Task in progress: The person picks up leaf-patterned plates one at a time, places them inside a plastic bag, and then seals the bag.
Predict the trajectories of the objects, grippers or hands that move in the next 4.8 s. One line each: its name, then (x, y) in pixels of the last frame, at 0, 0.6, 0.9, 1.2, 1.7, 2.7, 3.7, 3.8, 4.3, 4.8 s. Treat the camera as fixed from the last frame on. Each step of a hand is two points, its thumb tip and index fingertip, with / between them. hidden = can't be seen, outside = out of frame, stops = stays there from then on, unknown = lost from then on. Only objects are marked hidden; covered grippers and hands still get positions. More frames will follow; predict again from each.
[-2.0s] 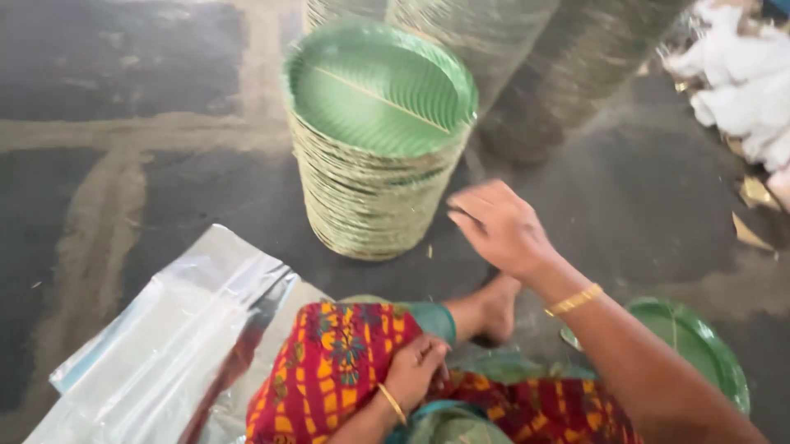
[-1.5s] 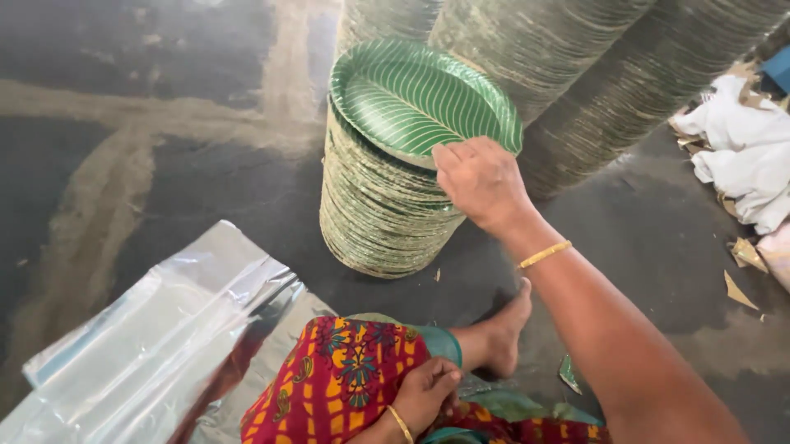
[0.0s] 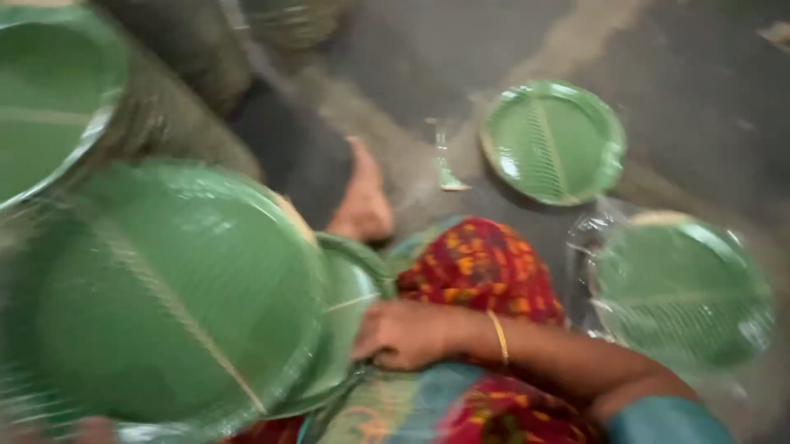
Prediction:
green leaf-patterned plate: (553, 143) (568, 155) (354, 204) (347, 241) (424, 152) (499, 178) stops
bunch of green leaf-patterned plates: (173, 296) (326, 284) (342, 282) (329, 277) (340, 262) (334, 267) (329, 282) (338, 295) (328, 282) (323, 289)
left hand: (165, 416)/(130, 398) (261, 319)/(238, 285) (302, 303)/(269, 271) (312, 299)/(278, 271) (301, 310)/(273, 283) (313, 306)/(268, 276) (309, 302)/(282, 274) (300, 296)/(284, 271) (310, 303)/(286, 272) (317, 302)/(291, 274)
right hand: (382, 352)/(363, 347) (527, 175)/(530, 178) (409, 230)/(401, 216) (352, 293)/(337, 281) (474, 162)/(472, 158) (339, 314)/(334, 300) (208, 229)/(204, 232) (278, 269)/(260, 257) (128, 183)/(123, 173) (106, 162)/(88, 149)

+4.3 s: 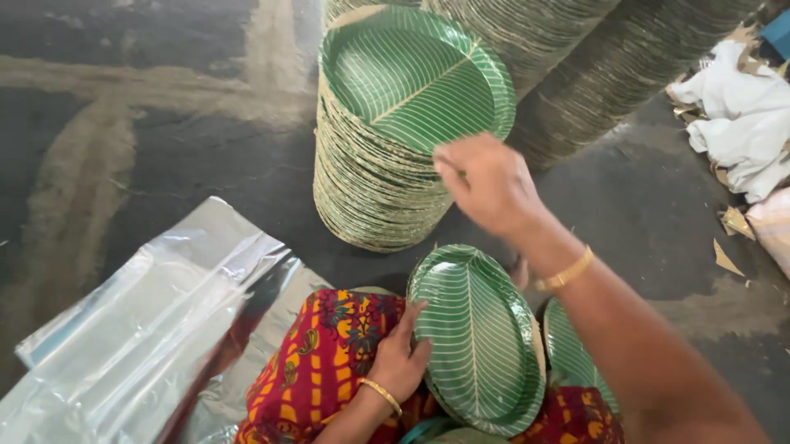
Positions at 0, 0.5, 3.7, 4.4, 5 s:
bunch of green leaf-patterned plates: (476, 339) (476, 341) hidden outside outside
clear plastic bag: hidden hidden (149, 355) (424, 337) (433, 341)
left hand: (426, 340)/(423, 300) (430, 343)/(424, 304) (126, 303)/(121, 310) (380, 434)/(386, 410) (458, 390)/(450, 383)
right hand: (440, 172)/(436, 162) (425, 146)/(422, 130) (627, 375)/(623, 350) (493, 378)/(493, 372) (506, 383)/(509, 366)

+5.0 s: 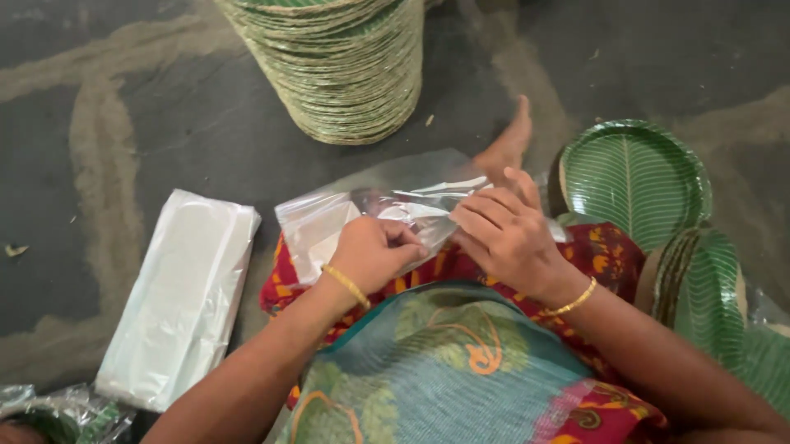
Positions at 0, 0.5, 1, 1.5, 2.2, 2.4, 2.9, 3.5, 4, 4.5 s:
clear plastic bag: (383, 210) (406, 232) (422, 233) (424, 263) (410, 251) (439, 247) (435, 250) (419, 249) (404, 225) (430, 207)
left hand: (421, 250)/(416, 247) (363, 140)/(358, 140) (429, 215)/(423, 211) (427, 222)/(425, 213) (437, 188)/(434, 180) (434, 208)/(437, 203) (442, 203)/(435, 200) (421, 196)/(409, 192) (326, 91)/(318, 99) (356, 168)/(360, 159)
right hand: (458, 233)/(457, 216) (459, 288)/(457, 279) (474, 209)/(475, 204) (445, 228)/(443, 214) (458, 210)/(469, 171) (504, 184)/(503, 168) (502, 199)/(499, 196) (476, 201)/(475, 172) (452, 300)/(450, 298) (542, 118)/(547, 121)

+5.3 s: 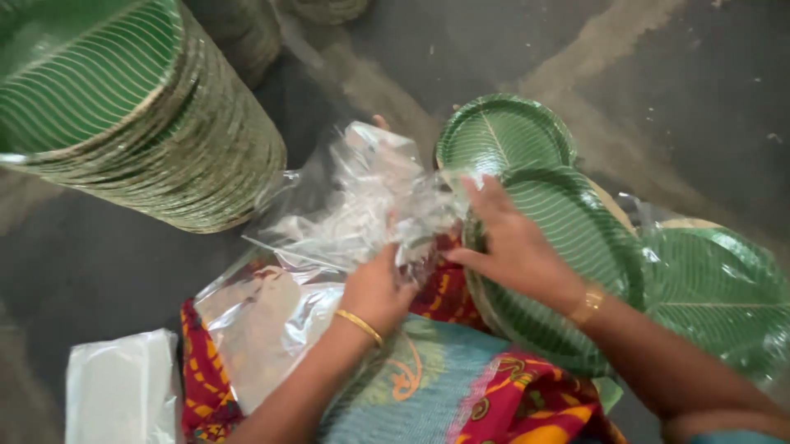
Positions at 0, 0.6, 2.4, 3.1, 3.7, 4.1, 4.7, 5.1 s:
bunch of green leaf-patterned plates: (555, 269) (541, 264) (770, 308) (717, 308) stops
clear plastic bag: (364, 203) (423, 250) (768, 305) (693, 278) stops
clear plastic bag: (265, 327) (265, 327) (353, 226) (317, 265) (222, 361) stops
bunch of green leaf-patterned plates: hidden (61, 64) (61, 64) (61, 64) (61, 64) (64, 67) (57, 80) (126, 139)
left hand: (410, 280)/(396, 249) (452, 305)/(468, 289) (255, 258)/(252, 247) (292, 295)/(292, 282) (145, 149)/(120, 128) (159, 134)/(153, 134) (176, 112)/(171, 115) (227, 190)/(188, 183)
right hand: (459, 250)/(471, 173) (542, 132)/(548, 139) (633, 303)/(645, 297) (520, 226)/(522, 223) (486, 235)/(483, 221) (478, 251)/(478, 240) (478, 254)/(478, 239) (427, 262)/(435, 191)

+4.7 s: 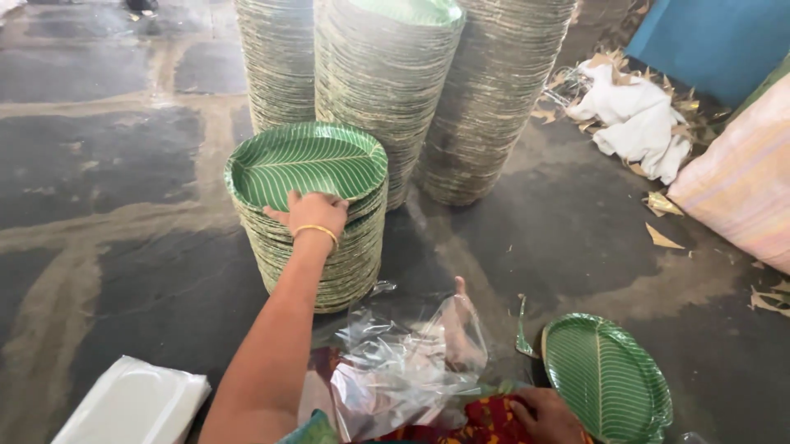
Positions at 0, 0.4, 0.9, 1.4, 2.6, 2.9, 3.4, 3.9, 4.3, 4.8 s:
green leaf-patterned plate: (605, 380) (605, 380) (605, 380) (605, 380) (605, 380) (605, 380) (601, 349) (596, 317) (457, 346) (578, 298)
bunch of green leaf-patterned plates: (306, 168) (387, 211) (477, 326) (480, 331) (215, 294) (284, 362) (247, 386) (327, 368) (426, 345) (436, 347)
left hand: (347, 206)/(339, 206) (399, 257)/(385, 244) (463, 364)/(454, 305) (480, 378)/(465, 310) (109, 382)/(71, 350) (205, 407)/(183, 358) outside/(167, 404) unknown
right hand: (512, 407)/(513, 393) (497, 367)/(519, 313) (474, 374)/(467, 349) (461, 385)/(462, 345) (391, 422)/(378, 419) (436, 389)/(424, 379) (566, 386)/(569, 388) (642, 331)/(632, 326) (445, 380)/(432, 371) (570, 339)/(564, 328)

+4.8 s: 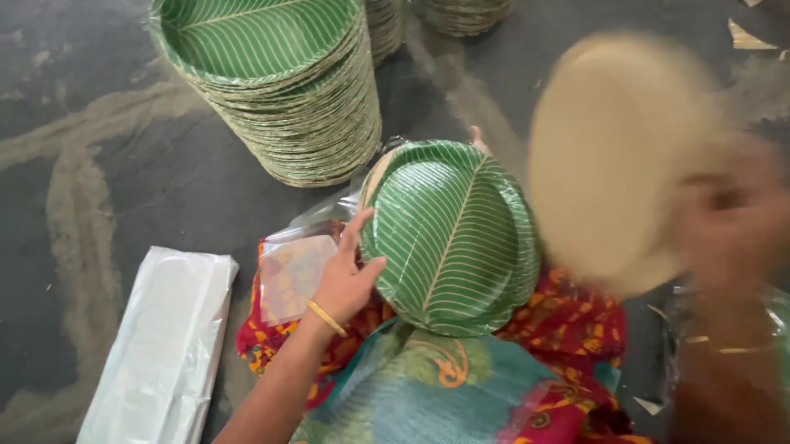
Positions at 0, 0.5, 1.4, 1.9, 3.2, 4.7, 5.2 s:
green leaf-patterned plate: (623, 160) (627, 207) stops
clear plastic bag: (309, 259) (309, 259) (309, 259) (309, 259) (309, 259) (397, 227) (384, 231)
bunch of green leaf-patterned plates: (451, 237) (428, 255) (384, 240) (386, 235) (401, 214) (646, 290) (646, 290)
left hand: (384, 265)/(368, 212) (378, 279)/(361, 238) (381, 271)/(362, 231) (382, 268)/(362, 229) (368, 261)/(347, 223) (434, 282)/(429, 277) (387, 243)/(384, 242)
right hand: (619, 219)/(613, 206) (483, 172)/(481, 154) (276, 74)/(259, 71) (268, 87)/(259, 78) (431, 277)/(420, 257) (483, 263)/(478, 248) (480, 260)/(475, 242)

